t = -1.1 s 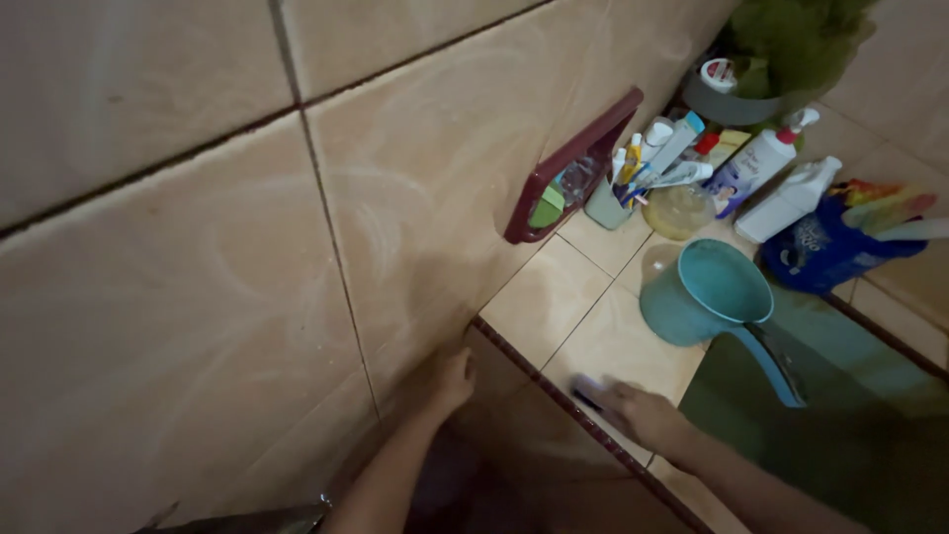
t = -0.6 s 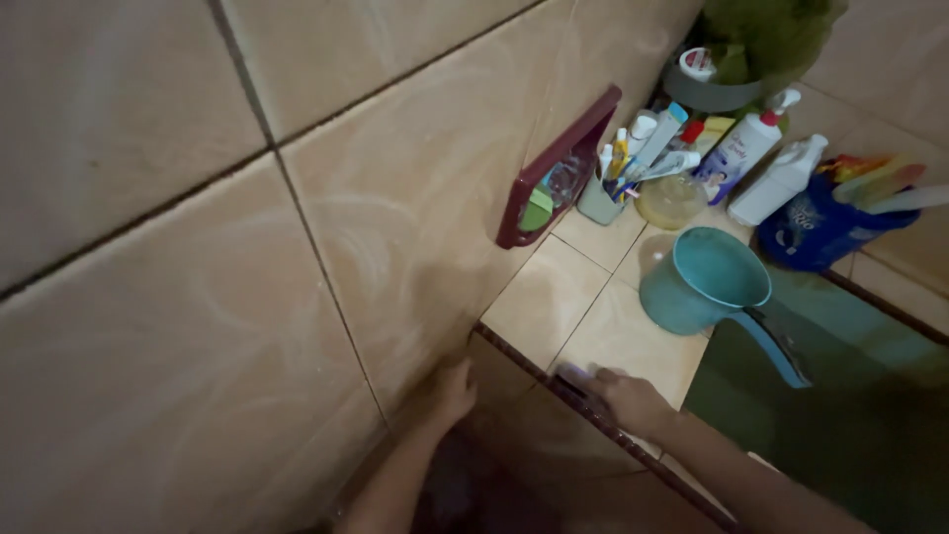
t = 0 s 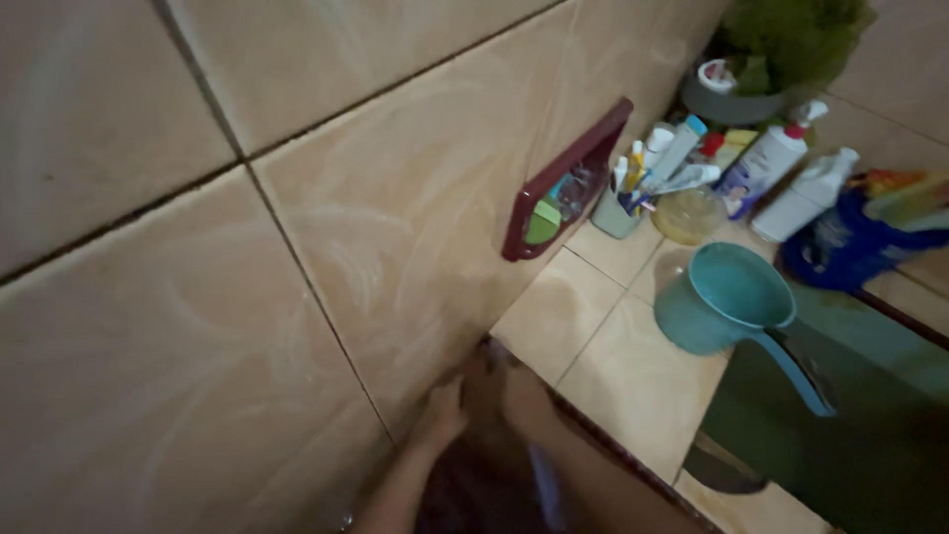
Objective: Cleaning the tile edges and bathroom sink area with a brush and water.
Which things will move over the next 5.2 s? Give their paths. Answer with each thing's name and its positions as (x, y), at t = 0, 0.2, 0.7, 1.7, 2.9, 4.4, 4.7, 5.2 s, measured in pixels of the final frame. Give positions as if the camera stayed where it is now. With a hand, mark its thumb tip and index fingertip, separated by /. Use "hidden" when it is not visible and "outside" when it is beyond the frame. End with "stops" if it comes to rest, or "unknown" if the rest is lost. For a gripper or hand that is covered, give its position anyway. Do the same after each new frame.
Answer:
purple long-handled scrub brush: (512, 389) (487, 380) (479, 378) (645, 473) (628, 482) outside outside outside
left hand: (474, 388)/(470, 372) (453, 405)/(451, 377) (438, 428)/(444, 403) (517, 397)/(528, 354) (506, 389)/(526, 359) (530, 396)/(540, 364) (679, 456)/(714, 435) outside
right hand: (475, 372)/(477, 344) (472, 352)/(488, 336) (458, 382)/(466, 359) (630, 484)/(624, 431) (631, 506)/(648, 489) outside outside outside

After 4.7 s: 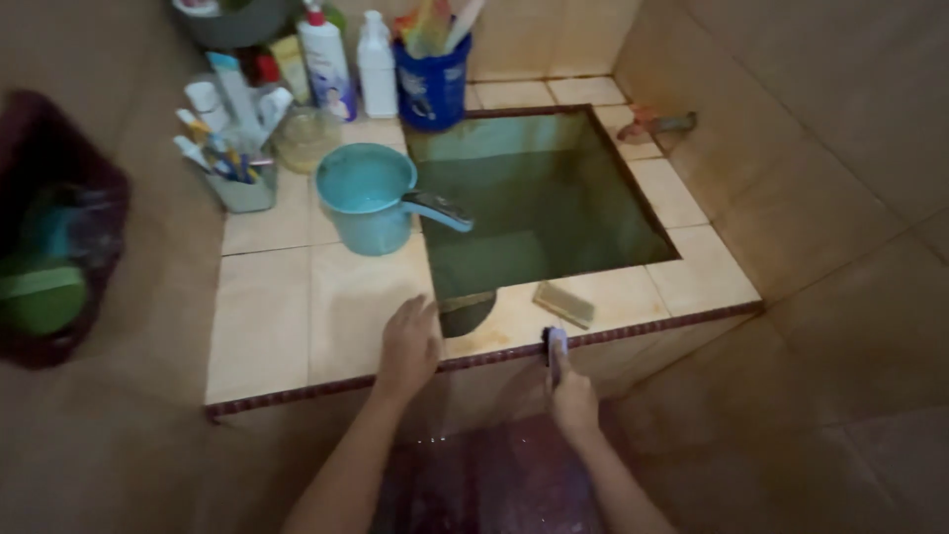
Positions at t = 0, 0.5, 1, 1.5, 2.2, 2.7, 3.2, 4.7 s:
purple long-handled scrub brush: (558, 360) (593, 355) (619, 354) (590, 349) (509, 314) (528, 325) (501, 338) (538, 290)
small wooden block brush: (564, 304) (562, 304) (489, 299) (338, 324) (315, 335) (307, 333) (244, 341) (217, 361)
teal plastic water dipper: (371, 199) (371, 199) (371, 199) (371, 199) (371, 199) (371, 199) (371, 199) (435, 137)
left hand: (424, 339)/(428, 303) (556, 337)/(563, 298) (480, 325)/(490, 296) (349, 347)/(322, 327) (371, 347)/(349, 323) (315, 353)/(282, 330) (359, 278)/(330, 274) (263, 309)/(234, 311)
right hand: (552, 368)/(565, 336) (615, 372)/(614, 369) (600, 367)/(604, 366) (579, 357)/(576, 372) (513, 324)/(525, 328) (512, 326)/(518, 309) (481, 315)/(480, 302) (461, 153)/(460, 177)

